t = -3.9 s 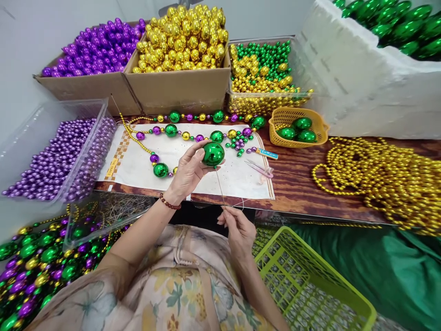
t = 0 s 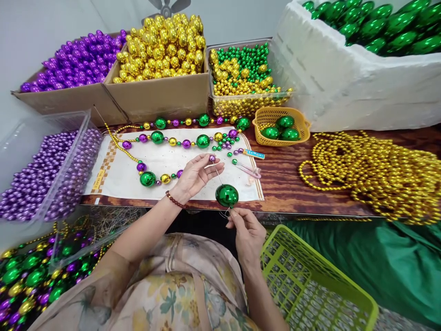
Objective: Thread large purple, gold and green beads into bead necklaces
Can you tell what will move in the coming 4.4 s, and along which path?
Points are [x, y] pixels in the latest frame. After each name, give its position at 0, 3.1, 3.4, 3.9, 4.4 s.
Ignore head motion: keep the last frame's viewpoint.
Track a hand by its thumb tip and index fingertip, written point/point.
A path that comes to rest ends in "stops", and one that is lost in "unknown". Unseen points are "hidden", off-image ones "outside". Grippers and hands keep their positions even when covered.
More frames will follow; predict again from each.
large green oval bead: [227, 195] [202, 171] stops
long needle with thread: [220, 178] hidden [255, 177] [241, 184] [233, 185]
small light purple bead: [212, 158] [214, 179] stops
large gold bead: hidden [221, 74] [239, 137] [239, 155] [233, 151]
left hand: [212, 155]/[212, 158] [222, 80]/[224, 61] [246, 143]/[248, 130] [241, 162]/[245, 144] [234, 152]/[237, 141]

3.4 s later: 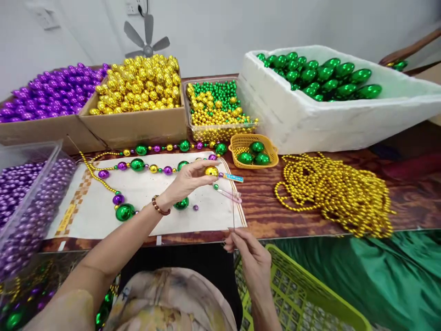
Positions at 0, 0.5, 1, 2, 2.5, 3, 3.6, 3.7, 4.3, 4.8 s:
long needle with thread: [233, 208] [220, 215] [213, 216] [219, 227] [219, 224] [226, 201] [223, 195] [222, 196] [213, 199] [214, 199]
large gold bead: [212, 172] [212, 191] [205, 190] [214, 212] [219, 214] [226, 214] [224, 210] [223, 212] [219, 217] [218, 216]
left hand: [218, 180]/[220, 164] [214, 198]/[217, 180] [206, 191]/[209, 178] [217, 222]/[218, 200] [223, 220]/[224, 205] [203, 179]/[207, 178] [211, 176]/[213, 175] [212, 175]/[215, 174] [210, 177]/[213, 175] [212, 180]/[212, 173]
right hand: [233, 234]/[230, 231] [222, 247]/[217, 240] [218, 247]/[214, 242] [220, 242]/[214, 239] [218, 239]/[214, 227] [224, 227]/[223, 226] [224, 223]/[222, 223] [224, 225]/[222, 223] [222, 233]/[219, 231] [222, 231]/[219, 229]

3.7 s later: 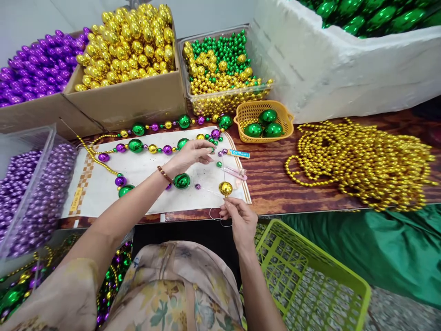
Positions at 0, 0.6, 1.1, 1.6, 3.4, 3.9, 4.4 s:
long needle with thread: [224, 173] [214, 176] [215, 176] [220, 166] hidden hidden [229, 162]
large gold bead: [225, 188] [220, 194] [220, 193] [219, 185] hidden hidden [228, 179]
small green bead: [212, 151] [208, 155] [209, 154] [220, 170] hidden hidden [228, 172]
left hand: [213, 150]/[216, 149] [209, 152]/[212, 150] [211, 155]/[212, 147] [222, 172]/[221, 160] [85, 127]/[86, 126] [69, 88]/[65, 88] [77, 88]/[68, 90]

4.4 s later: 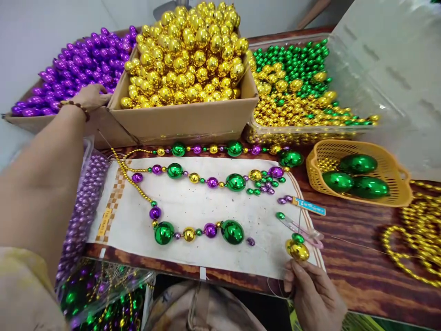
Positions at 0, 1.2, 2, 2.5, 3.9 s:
long needle with thread: [300, 223] [296, 220] [288, 237] [277, 241] [267, 238]
large gold bead: [297, 250] [295, 251] [293, 266] [291, 284] [278, 277]
small green bead: [298, 238] [295, 238] [289, 249] [284, 267] [272, 260]
large purple bead: hidden hidden [254, 203] [290, 236] [285, 227]
right hand: [290, 263]/[293, 263] [292, 266]/[291, 264] [301, 287]/[295, 284] [300, 306]/[292, 303] [286, 296]/[281, 298]

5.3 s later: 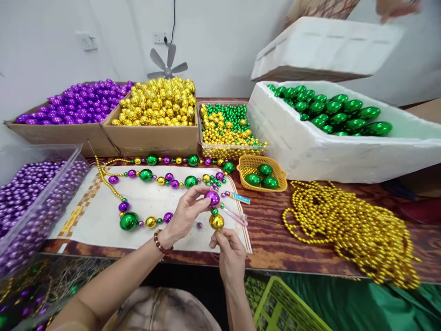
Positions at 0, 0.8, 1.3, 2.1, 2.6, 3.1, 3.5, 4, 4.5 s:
long needle with thread: [215, 208] [214, 214] [258, 203] [237, 219] [219, 200] [219, 201] [223, 212] [224, 213] [231, 215]
large gold bead: [216, 222] [214, 229] [249, 235] [239, 236] [228, 239] [229, 239] [224, 229] [223, 229] [230, 231]
small green bead: [215, 211] [214, 218] [252, 225] [239, 224] [225, 225] [225, 225] [224, 217] [223, 218] [231, 220]
large purple bead: [212, 199] [214, 205] [255, 213] [237, 210] [221, 211] [221, 210] [222, 204] [224, 204] [232, 207]
small light purple bead: hidden hidden hidden [224, 189] [216, 188] [219, 192] [221, 194] [226, 196] [223, 178]
left hand: [211, 199]/[212, 192] [215, 204]/[217, 198] [218, 197]/[221, 196] [224, 187]/[223, 187] [214, 186]/[216, 187] [219, 192]/[221, 189] [221, 193]/[226, 191] [228, 195]/[229, 194] [221, 180]/[224, 179]
right hand: [219, 232]/[216, 236] [214, 240]/[212, 244] [245, 245]/[245, 249] [239, 247]/[237, 251] [231, 252]/[229, 258] [231, 251]/[229, 257] [226, 240]/[224, 244] [222, 239]/[221, 244] [230, 243]/[228, 246]

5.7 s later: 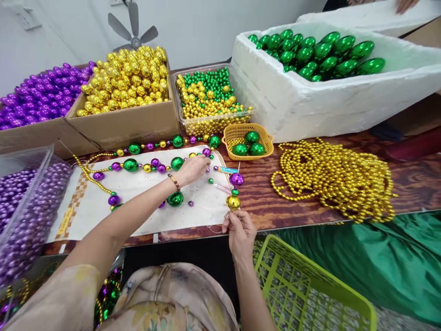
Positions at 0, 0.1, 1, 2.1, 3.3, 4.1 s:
long needle with thread: [238, 170] [237, 170] [224, 176] [211, 172] [245, 192] [262, 185]
large gold bead: [233, 202] [233, 203] [226, 205] [220, 207] [211, 206] [206, 196]
small green bead: [235, 192] [234, 193] [225, 195] [217, 195] [219, 200] [215, 192]
large purple bead: [236, 179] [235, 180] [224, 184] [213, 181] [231, 196] [228, 191]
small gold bead: hidden hidden hidden [208, 157] [242, 192] [239, 191]
left hand: [207, 165]/[210, 167] [211, 152]/[213, 154] [215, 101]/[218, 102] [207, 156]/[209, 156] [250, 190]/[244, 197] [250, 189]/[241, 197]
right hand: [231, 213]/[231, 217] [231, 214]/[230, 218] [230, 213]/[224, 221] [223, 218]/[221, 225] [247, 187]/[248, 189] [262, 182]/[261, 181]

